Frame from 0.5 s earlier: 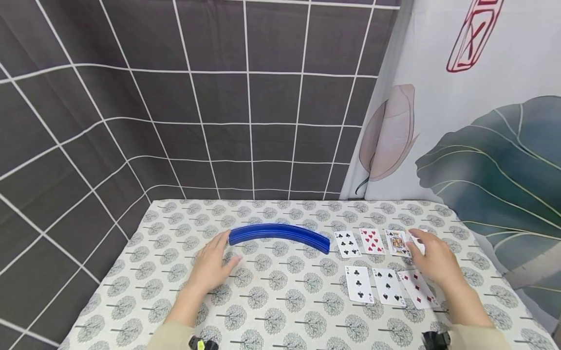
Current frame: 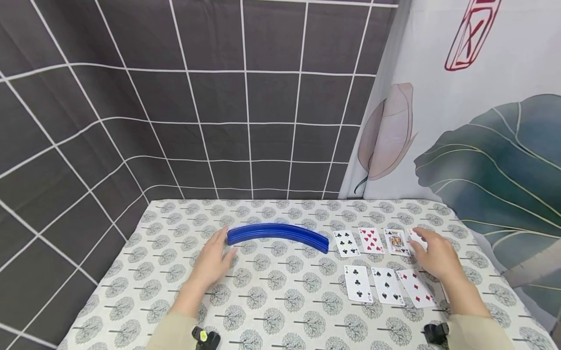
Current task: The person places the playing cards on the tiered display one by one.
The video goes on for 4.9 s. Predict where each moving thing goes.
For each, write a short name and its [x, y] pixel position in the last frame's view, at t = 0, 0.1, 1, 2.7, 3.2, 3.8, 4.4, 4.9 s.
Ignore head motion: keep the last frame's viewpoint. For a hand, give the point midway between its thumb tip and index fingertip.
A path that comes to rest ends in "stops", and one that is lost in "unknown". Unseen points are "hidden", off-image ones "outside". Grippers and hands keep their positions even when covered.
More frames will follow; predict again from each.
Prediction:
two of hearts playing card: [418, 239] [418, 239] [418, 239] [422, 241] [426, 240] [407, 222] [361, 209] [322, 210]
right hand: [422, 237] [424, 237] [429, 235] [434, 237] [438, 230] [424, 212] [378, 203] [337, 204]

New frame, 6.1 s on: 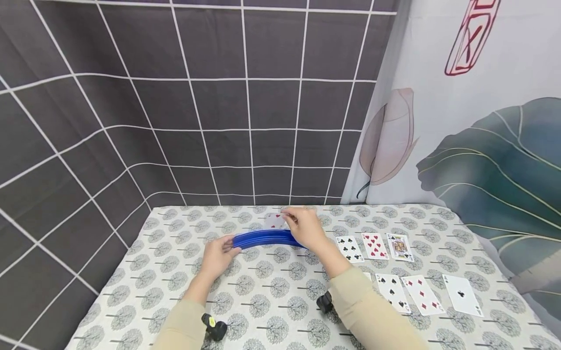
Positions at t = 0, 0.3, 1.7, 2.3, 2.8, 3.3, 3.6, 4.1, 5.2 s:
two of hearts playing card: [276, 222] [268, 223] [247, 226] [245, 228] stops
right hand: [286, 215] [277, 216] [255, 219] [253, 219] [252, 222] [259, 220] [272, 220] [291, 221] [336, 230]

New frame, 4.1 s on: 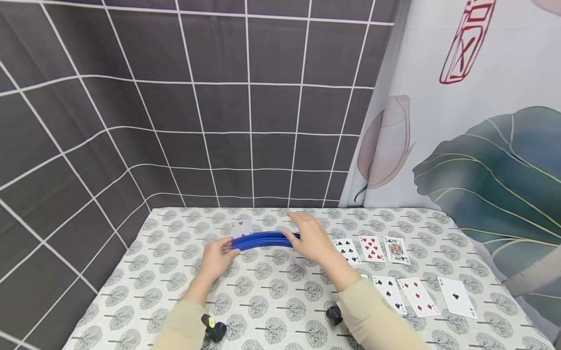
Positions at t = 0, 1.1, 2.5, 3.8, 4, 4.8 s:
right hand: [290, 222] [334, 232] [382, 239] [422, 251] [425, 254] [440, 265]

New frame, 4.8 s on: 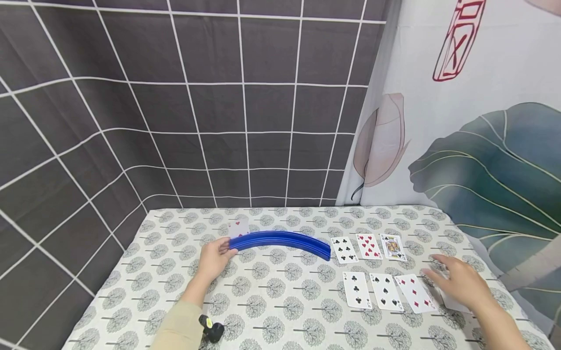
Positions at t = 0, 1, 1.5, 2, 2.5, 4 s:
ace of clubs playing card: [452, 299] [452, 299] [450, 292] [444, 277] [436, 261] [374, 229]
right hand: [436, 262] [452, 290] [455, 287] unknown

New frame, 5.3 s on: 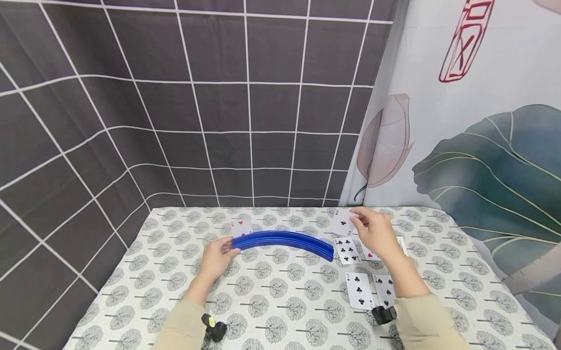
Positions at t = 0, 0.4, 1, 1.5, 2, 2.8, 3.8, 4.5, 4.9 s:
ace of clubs playing card: [344, 223] [332, 223] [315, 223] [299, 228] [288, 232] [275, 233] [256, 236] [249, 237] [248, 236]
right hand: [357, 215] [346, 215] [327, 216] [310, 221] [298, 225] [286, 229] [268, 232] [262, 233] [260, 233]

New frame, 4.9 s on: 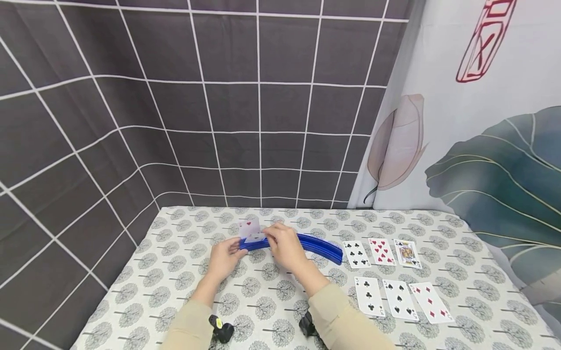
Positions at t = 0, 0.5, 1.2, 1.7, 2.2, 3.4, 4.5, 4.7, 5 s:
right hand: [268, 235] [266, 236] [263, 237] [279, 239] [303, 233] [356, 232] [391, 236] [397, 237] [403, 239]

